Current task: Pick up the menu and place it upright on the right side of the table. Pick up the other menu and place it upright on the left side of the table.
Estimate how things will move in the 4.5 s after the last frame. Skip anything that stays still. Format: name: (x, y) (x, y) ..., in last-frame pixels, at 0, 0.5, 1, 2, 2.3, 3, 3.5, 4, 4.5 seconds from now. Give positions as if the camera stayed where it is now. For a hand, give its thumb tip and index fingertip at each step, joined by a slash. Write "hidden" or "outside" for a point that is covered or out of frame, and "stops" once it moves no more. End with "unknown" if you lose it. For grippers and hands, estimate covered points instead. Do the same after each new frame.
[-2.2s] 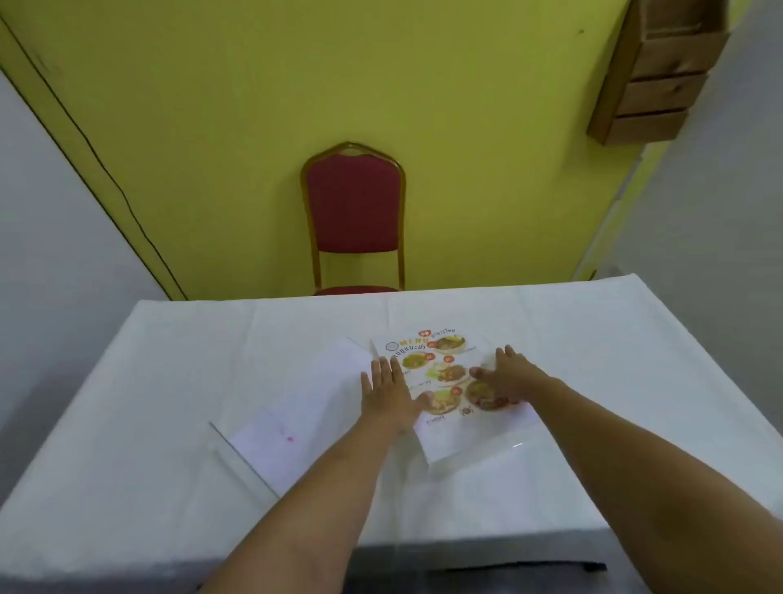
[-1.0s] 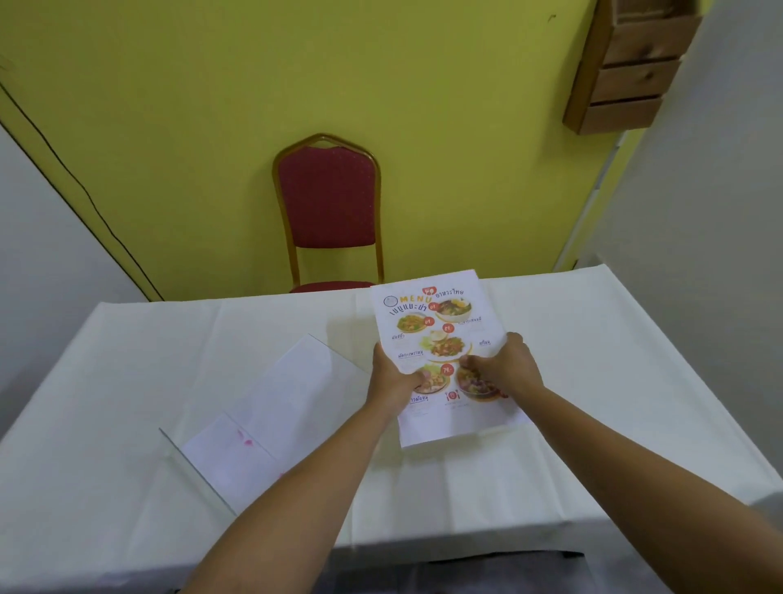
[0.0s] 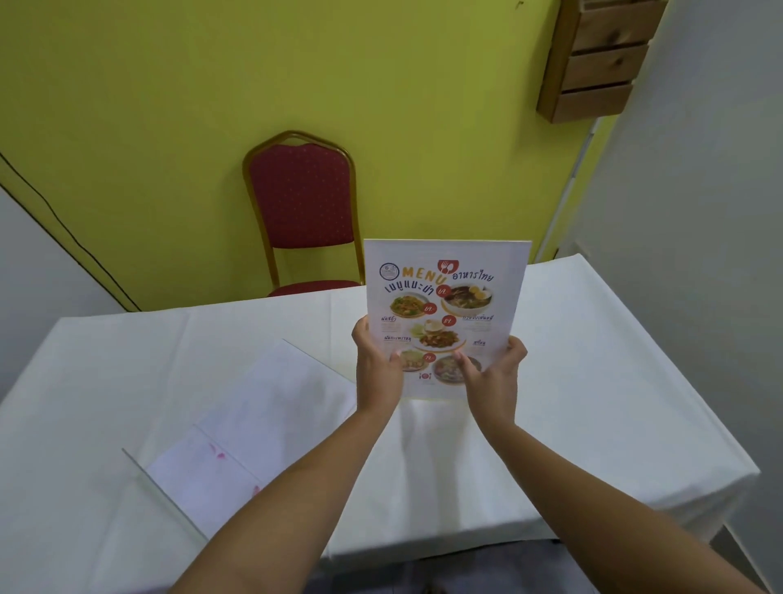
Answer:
Thai food menu in acrylic stand: (442, 325) (443, 324) (422, 325) stops
Chinese food menu in acrylic stand: (253, 431) (253, 431) (253, 431) (279, 436) (265, 399) (266, 334) (190, 345) (127, 371) (157, 389)
left hand: (396, 354)/(373, 320) (390, 378)/(378, 324) (334, 385)/(311, 348) (242, 367)/(221, 377) (211, 337)/(197, 355) (210, 281)/(193, 272) (139, 297)/(82, 244) (47, 356)/outside (34, 344)/outside
right hand: (459, 352)/(498, 337) (466, 363)/(500, 343) (384, 438)/(429, 410) (258, 459)/(339, 423) (248, 427)/(307, 373) (282, 352)/(285, 298) (201, 400)/(181, 336) (117, 442)/(112, 376) (115, 341)/(158, 344)

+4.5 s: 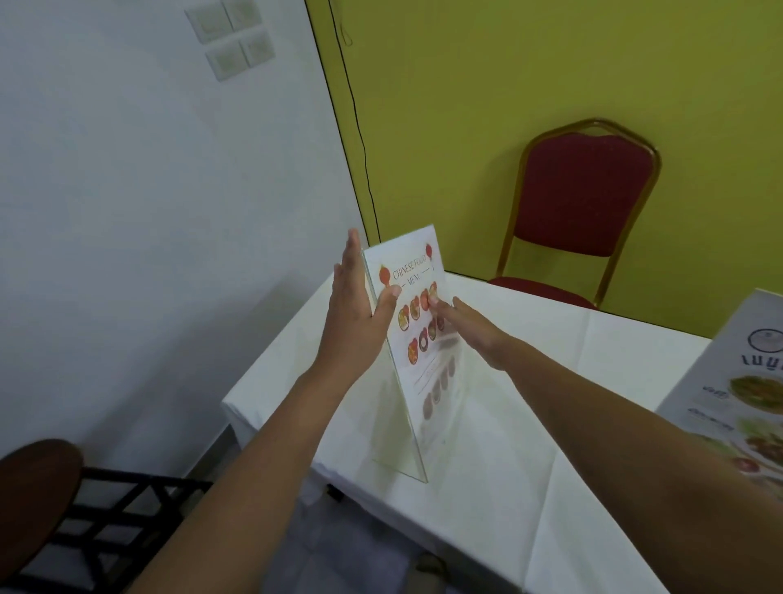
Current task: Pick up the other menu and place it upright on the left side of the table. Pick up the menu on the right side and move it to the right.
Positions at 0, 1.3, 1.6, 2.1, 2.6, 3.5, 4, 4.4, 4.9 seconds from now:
Chinese food menu in acrylic stand: (423, 342) (508, 354) (511, 350) (510, 339) (438, 265) (371, 252) (369, 259) stops
left hand: (395, 281)/(353, 225) (458, 320)/(443, 292) (468, 358)/(447, 326) (476, 375)/(446, 335) (401, 292)/(379, 273) (339, 282)/(319, 264) (365, 325)/(334, 306) (481, 399)/(455, 367) (674, 478)/(621, 412)
right hand: (425, 294)/(435, 303) (568, 365)/(582, 364) (567, 367)/(581, 358) (556, 381)/(574, 369) (472, 287)/(487, 287) (396, 262)/(408, 262) (432, 325)/(462, 308) (540, 423)/(581, 398) outside

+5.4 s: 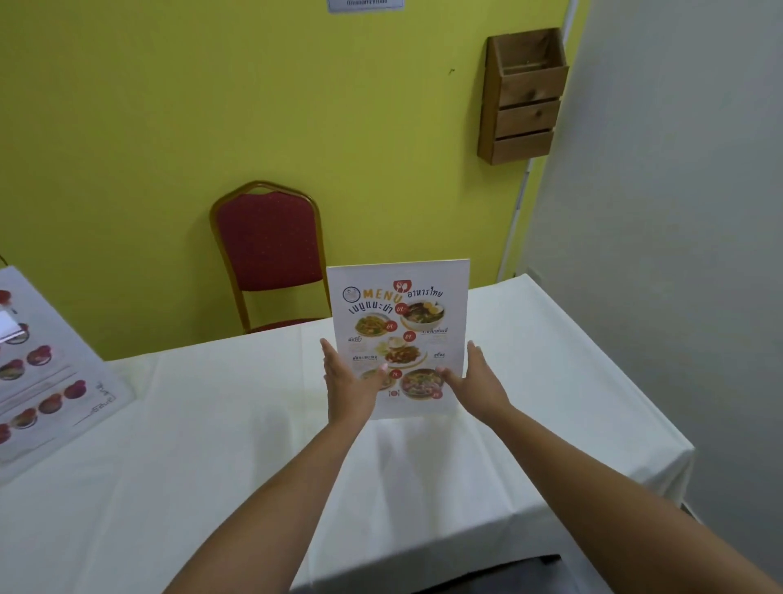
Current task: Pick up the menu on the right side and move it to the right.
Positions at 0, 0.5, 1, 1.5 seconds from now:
Thai food menu in acrylic stand: (400, 344) (421, 332) (499, 282) (511, 275)
left hand: (388, 365)/(324, 336) (400, 343)/(372, 329) (477, 280)/(455, 270) (490, 270)/(472, 266)
right hand: (436, 364)/(463, 344) (448, 345)/(468, 343) (535, 288)/(545, 290) (547, 284)/(555, 284)

